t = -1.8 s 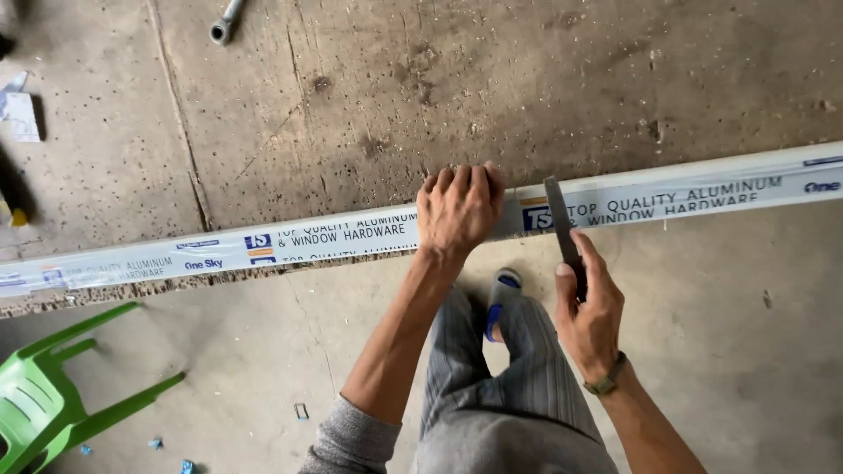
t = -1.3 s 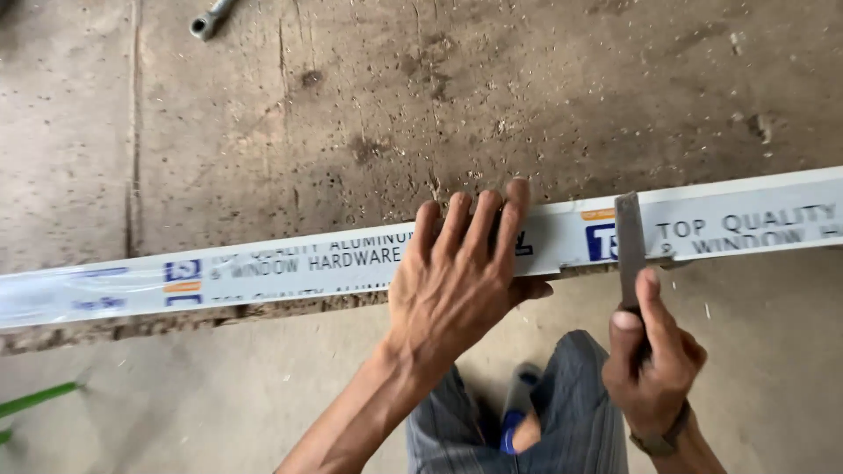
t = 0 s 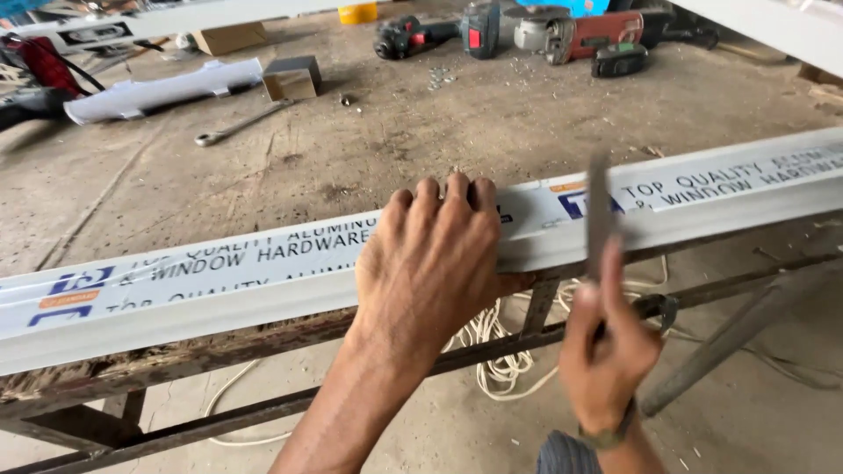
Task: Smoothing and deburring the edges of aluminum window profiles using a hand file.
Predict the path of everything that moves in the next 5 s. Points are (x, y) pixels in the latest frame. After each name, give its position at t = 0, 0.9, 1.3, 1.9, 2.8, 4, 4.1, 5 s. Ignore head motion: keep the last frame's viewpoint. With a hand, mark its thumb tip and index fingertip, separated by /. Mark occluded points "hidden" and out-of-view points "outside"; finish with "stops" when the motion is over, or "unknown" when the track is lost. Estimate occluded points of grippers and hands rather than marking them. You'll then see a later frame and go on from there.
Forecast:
flat metal hand file: (599, 244) (577, 281) (601, 218) (602, 240) (752, 350) (658, 352) (639, 316) (590, 245)
left hand: (510, 246)/(465, 201) (532, 278)/(468, 207) (515, 248)/(474, 187) (523, 288)/(475, 195) (523, 290)/(459, 196) (529, 286)/(465, 187) (529, 287)/(472, 182) (522, 284)/(475, 190)
right hand: (585, 293)/(614, 259) (573, 319)/(593, 291) (590, 280)/(610, 246) (587, 296)/(617, 253) (749, 401)/(717, 373) (657, 415)/(695, 349) (640, 383)/(649, 339) (582, 296)/(606, 272)

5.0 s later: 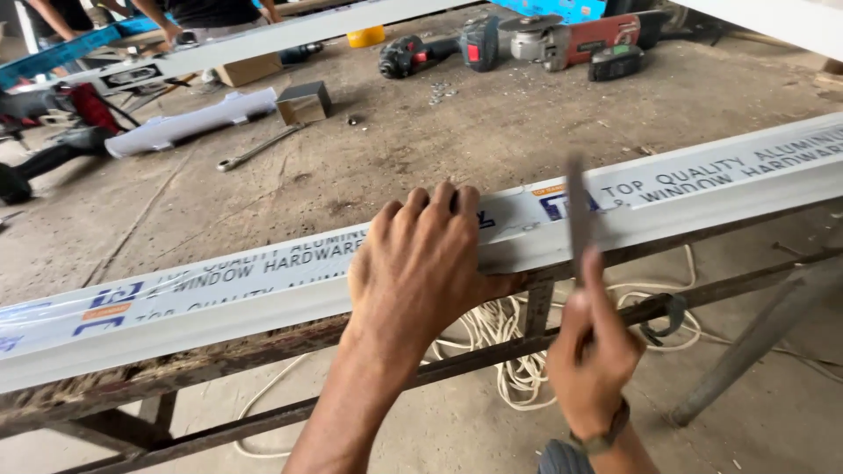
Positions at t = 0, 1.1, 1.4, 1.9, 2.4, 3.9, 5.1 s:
flat metal hand file: (580, 244) (602, 218) (587, 225) (572, 237) (549, 267) (552, 225) (565, 262)
left hand: (515, 285)/(463, 195) (510, 282)/(454, 205) (506, 283)/(454, 207) (512, 285)/(453, 202) (511, 286)/(454, 189) (469, 249)/(453, 206) (510, 287)/(454, 198)
right hand: (577, 294)/(595, 269) (593, 280)/(607, 245) (579, 284)/(590, 254) (567, 288)/(585, 255) (545, 310)/(557, 284) (544, 285)/(557, 257) (550, 318)/(572, 290)

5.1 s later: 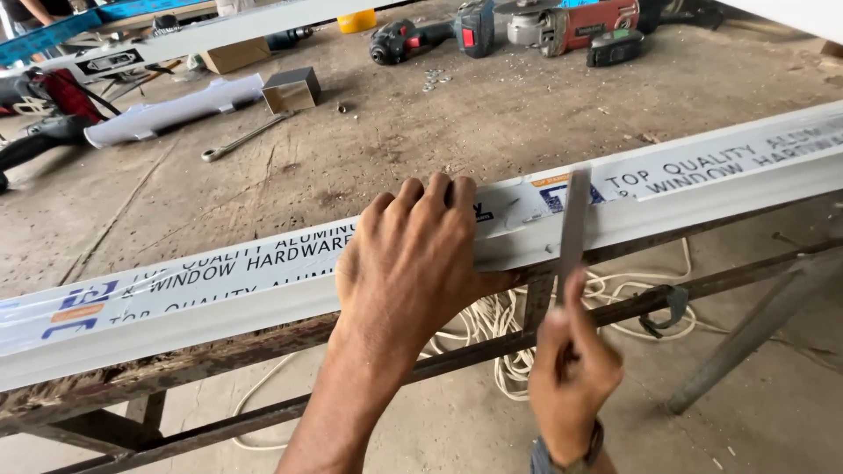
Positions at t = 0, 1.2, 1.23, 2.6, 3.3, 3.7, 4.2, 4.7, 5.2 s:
flat metal hand file: (572, 254) (550, 279) (555, 280) (548, 292) (553, 218) (567, 279) (600, 271) (603, 246) (591, 205)
left hand: (515, 281)/(456, 188) (515, 278)/(460, 186) (514, 277)/(459, 187) (514, 281)/(461, 197) (512, 283)/(459, 199) (511, 286)/(460, 195) (514, 285)/(460, 198) (508, 290)/(453, 195) (497, 288)/(453, 192)
right hand: (555, 313)/(579, 283) (542, 332)/(556, 301) (546, 316)/(562, 286) (546, 338)/(559, 312) (551, 284)/(565, 252) (557, 334)/(578, 306) (582, 325)/(607, 292) (594, 308)/(615, 272) (584, 269)/(601, 236)

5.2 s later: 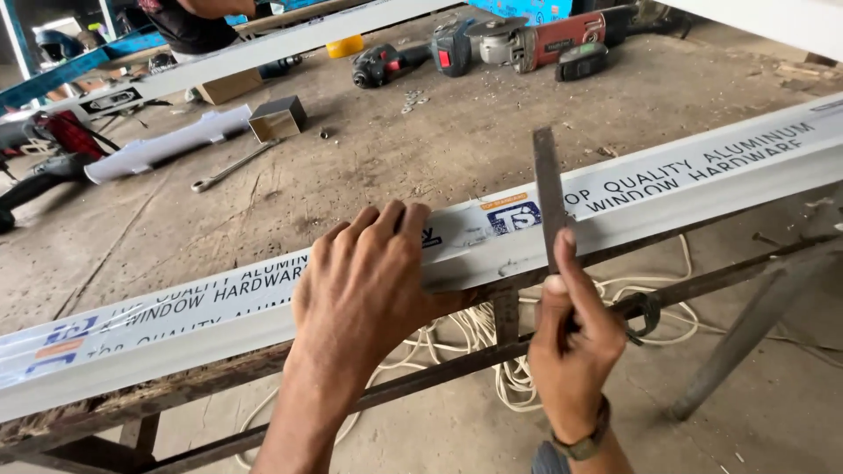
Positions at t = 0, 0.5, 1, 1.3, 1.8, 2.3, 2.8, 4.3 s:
flat metal hand file: (553, 220) (527, 263) (511, 296) (519, 272) (512, 310) (548, 324) (507, 300) (715, 373)
left hand: (466, 305)/(418, 214) (478, 301)/(421, 212) (482, 301)/(422, 215) (480, 301)/(426, 210) (482, 298)/(425, 213) (437, 262)/(423, 202) (478, 289)/(425, 219) (498, 301)/(427, 237)
right hand: (552, 283)/(562, 250) (528, 312)/(539, 283) (508, 349)/(519, 318) (519, 327)/(528, 297) (509, 361)/(516, 330) (545, 367)/(557, 344) (510, 347)/(525, 320) (711, 421)/(674, 448)

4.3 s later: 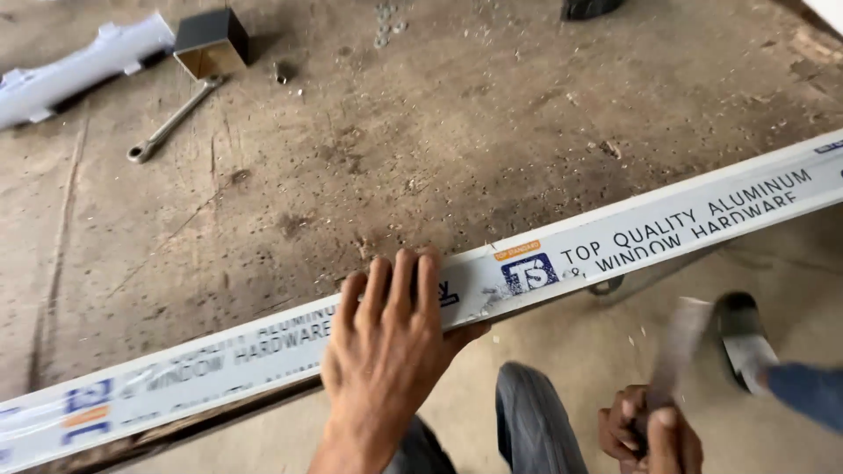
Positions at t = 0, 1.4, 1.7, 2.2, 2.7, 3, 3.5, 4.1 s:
flat metal hand file: (668, 369) (552, 346) (555, 348) (631, 410) (708, 458) (717, 451) (584, 388) (528, 326)
left hand: (494, 325)/(422, 257) (488, 349)/(457, 265) (472, 336)/(466, 273) (496, 352)/(498, 323) (495, 364)/(493, 343) (429, 296)/(429, 325) (453, 245)/(441, 292) (441, 245)/(441, 280)
right hand: (658, 412)/(624, 420) (553, 348)/(547, 376) (550, 330)/(549, 373) (662, 433)/(632, 472) (727, 455)/(677, 411) (728, 441)/(663, 422) (604, 395)/(590, 410) (526, 338)/(489, 347)

